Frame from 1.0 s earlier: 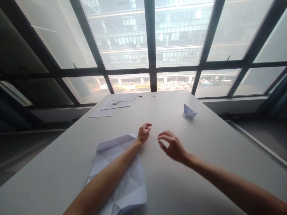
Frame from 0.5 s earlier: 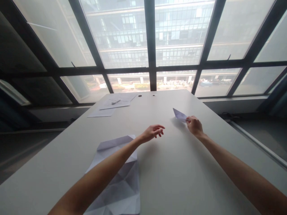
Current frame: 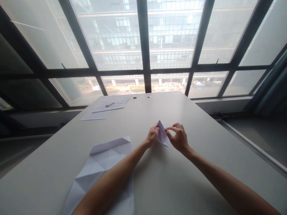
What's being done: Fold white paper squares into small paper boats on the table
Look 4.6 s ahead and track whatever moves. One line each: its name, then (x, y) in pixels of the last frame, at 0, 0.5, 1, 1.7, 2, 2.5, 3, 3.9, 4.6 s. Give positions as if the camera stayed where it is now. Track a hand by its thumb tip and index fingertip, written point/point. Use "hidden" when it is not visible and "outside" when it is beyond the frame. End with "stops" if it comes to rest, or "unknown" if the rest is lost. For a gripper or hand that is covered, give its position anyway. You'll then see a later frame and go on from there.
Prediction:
white paper boat / small folded sheet: (162, 134) (166, 140) (164, 137) (160, 130) (166, 127) (166, 128) (164, 138) (172, 139) (170, 145)
left hand: (160, 127)/(163, 128) (163, 134)/(164, 126) (161, 132)/(164, 128) (152, 124)/(154, 124) (159, 129)/(154, 122) (155, 134)/(153, 122) (154, 125)/(157, 127) (160, 134)/(158, 140) (162, 136)/(165, 132)
right hand: (165, 130)/(166, 130) (163, 130)/(162, 132) (165, 127)/(165, 129) (165, 129)/(162, 130) (172, 126)/(171, 131) (175, 123)/(174, 126) (172, 127)/(174, 131) (180, 127)/(181, 126) (166, 139)/(162, 131)

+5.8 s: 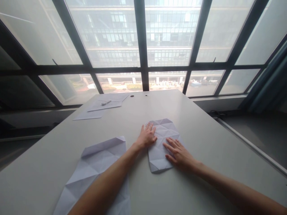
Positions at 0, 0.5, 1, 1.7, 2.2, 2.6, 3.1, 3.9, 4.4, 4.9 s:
left hand: (156, 136)/(157, 127) (163, 140)/(163, 131) (163, 140)/(163, 131) (161, 138)/(161, 130) (161, 136)/(162, 134) (160, 144)/(160, 134) (159, 147)/(157, 133) (158, 147)/(156, 134) (157, 146)/(156, 133) (154, 141)/(155, 135)
right hand: (167, 155)/(163, 143) (168, 123)/(164, 125) (169, 126)/(166, 125) (165, 149)/(160, 144) (167, 144)/(165, 135) (166, 144)/(165, 135) (162, 144)/(160, 132) (162, 142)/(160, 132) (163, 139)/(161, 131) (164, 137)/(162, 129)

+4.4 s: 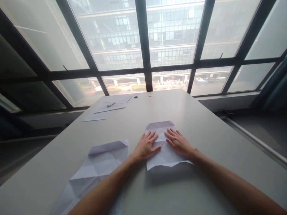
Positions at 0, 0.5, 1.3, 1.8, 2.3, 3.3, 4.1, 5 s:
white paper boat / small folded sheet: (164, 144) (163, 144) (164, 144) (165, 144) (163, 143) (164, 143) (169, 148) (162, 141)
left hand: (161, 148)/(159, 135) (157, 142)/(158, 136) (161, 148)/(159, 134) (167, 157)/(168, 140) (165, 155)/(164, 137) (161, 146)/(160, 136) (163, 151)/(165, 139) (161, 147)/(162, 137)
right hand: (167, 140)/(164, 133) (168, 139)/(166, 130) (166, 150)/(164, 134) (165, 150)/(164, 134) (164, 146)/(165, 133) (167, 144)/(167, 132) (180, 124)/(175, 123) (166, 145)/(163, 137)

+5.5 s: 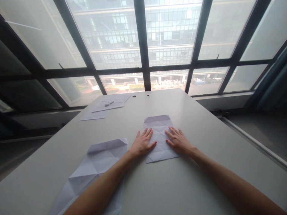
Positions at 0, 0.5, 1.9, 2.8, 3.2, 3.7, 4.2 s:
white paper boat / small folded sheet: (160, 139) (161, 139) (162, 138) (162, 140) (159, 135) (162, 132) (164, 138)
left hand: (156, 142)/(154, 131) (157, 144)/(155, 131) (155, 142)/(155, 132) (152, 135)/(152, 136) (148, 130)/(144, 123) (151, 133)/(153, 128) (155, 138)/(158, 134)
right hand: (167, 140)/(165, 131) (168, 139)/(165, 132) (170, 136)/(168, 132) (170, 132)/(173, 122) (172, 130)/(176, 118) (176, 126)/(182, 117) (173, 131)/(175, 122)

